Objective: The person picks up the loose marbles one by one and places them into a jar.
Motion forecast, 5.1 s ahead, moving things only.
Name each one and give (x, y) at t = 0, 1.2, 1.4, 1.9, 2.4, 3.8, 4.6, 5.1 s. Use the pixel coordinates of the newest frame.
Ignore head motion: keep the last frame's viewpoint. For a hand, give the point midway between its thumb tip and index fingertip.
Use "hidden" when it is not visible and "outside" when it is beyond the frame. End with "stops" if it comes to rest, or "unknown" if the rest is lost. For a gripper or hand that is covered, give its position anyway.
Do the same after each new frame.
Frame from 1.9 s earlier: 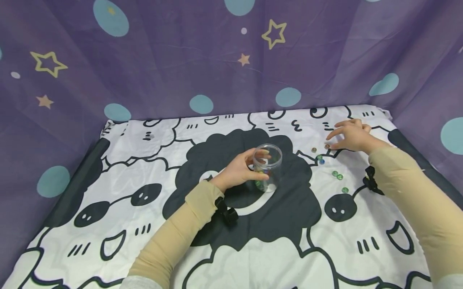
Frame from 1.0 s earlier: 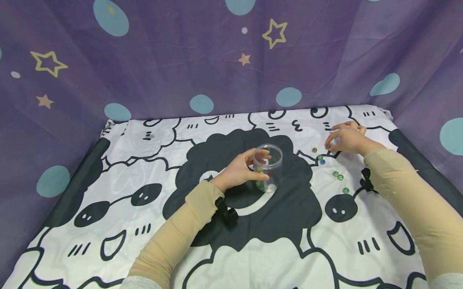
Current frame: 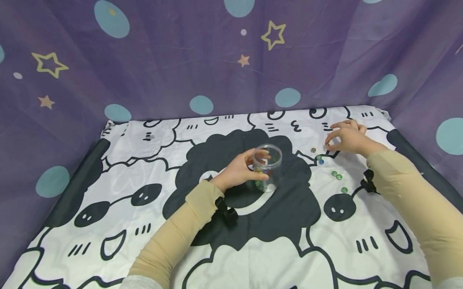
amber glass marble: (326, 147) (317, 142) (313, 143) (303, 144) (296, 146) hidden hidden hidden
right hand: (323, 147) (313, 145) (309, 145) (299, 148) (291, 148) (277, 148) (303, 150) (323, 159)

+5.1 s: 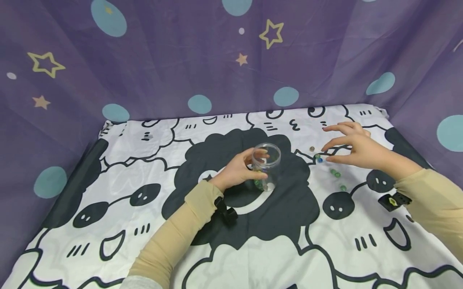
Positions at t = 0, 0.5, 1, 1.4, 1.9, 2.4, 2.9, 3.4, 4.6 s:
green glass marble: (343, 188) (343, 188) (343, 188) (343, 188) (343, 188) (343, 188) (343, 189) (343, 186) (329, 166)
right hand: (321, 157) (331, 163) (337, 175) (340, 184) (339, 191) (339, 192) (338, 192) (338, 190) (324, 170)

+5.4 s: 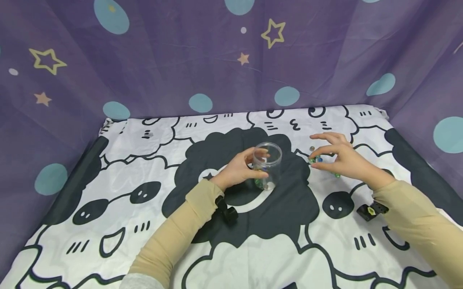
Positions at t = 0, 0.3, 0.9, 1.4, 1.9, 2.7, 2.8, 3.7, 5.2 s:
green glass marble: (312, 161) (308, 158) (300, 152) (288, 150) (277, 150) hidden hidden hidden hidden
right hand: (307, 164) (302, 162) (296, 156) (283, 153) (271, 153) (287, 150) (290, 150) (311, 151) (331, 169)

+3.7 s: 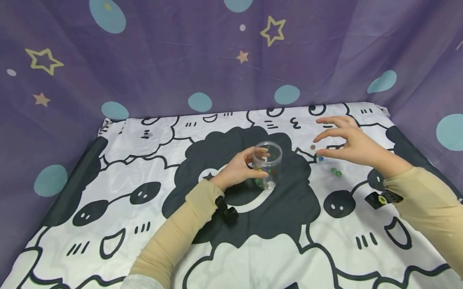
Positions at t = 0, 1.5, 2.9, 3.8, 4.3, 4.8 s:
green glass marble: (339, 173) (339, 173) (339, 173) (339, 172) (341, 169) (341, 162)
right hand: (312, 150) (332, 168) (334, 177) (335, 175) (336, 171) (336, 165)

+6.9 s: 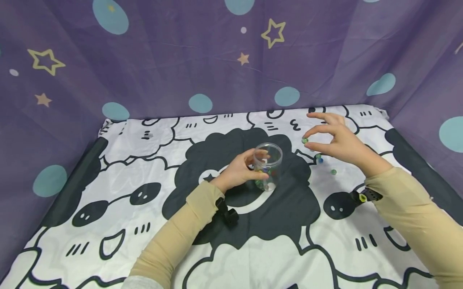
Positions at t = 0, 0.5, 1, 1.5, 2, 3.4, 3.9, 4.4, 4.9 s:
green glass marble: (305, 140) (292, 139) (281, 143) hidden hidden hidden hidden hidden hidden
right hand: (300, 144) (289, 142) (277, 145) (273, 146) (279, 145) (303, 144) (315, 144) (322, 146) (326, 155)

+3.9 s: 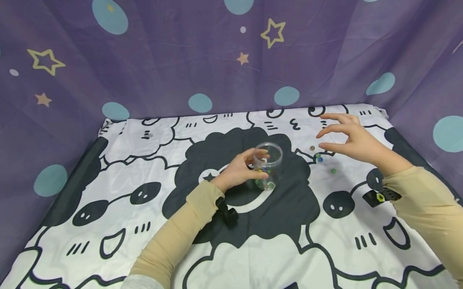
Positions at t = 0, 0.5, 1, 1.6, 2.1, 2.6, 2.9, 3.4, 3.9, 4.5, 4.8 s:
green glass marble: (333, 171) (333, 171) (333, 171) (333, 171) (333, 171) (333, 171) (333, 171) (332, 170) (333, 169) (331, 163) (330, 161)
right hand: (315, 144) (321, 146) (325, 154) (325, 167) (326, 172) (328, 173) (328, 173) (328, 174) (327, 172) (325, 165) (324, 164)

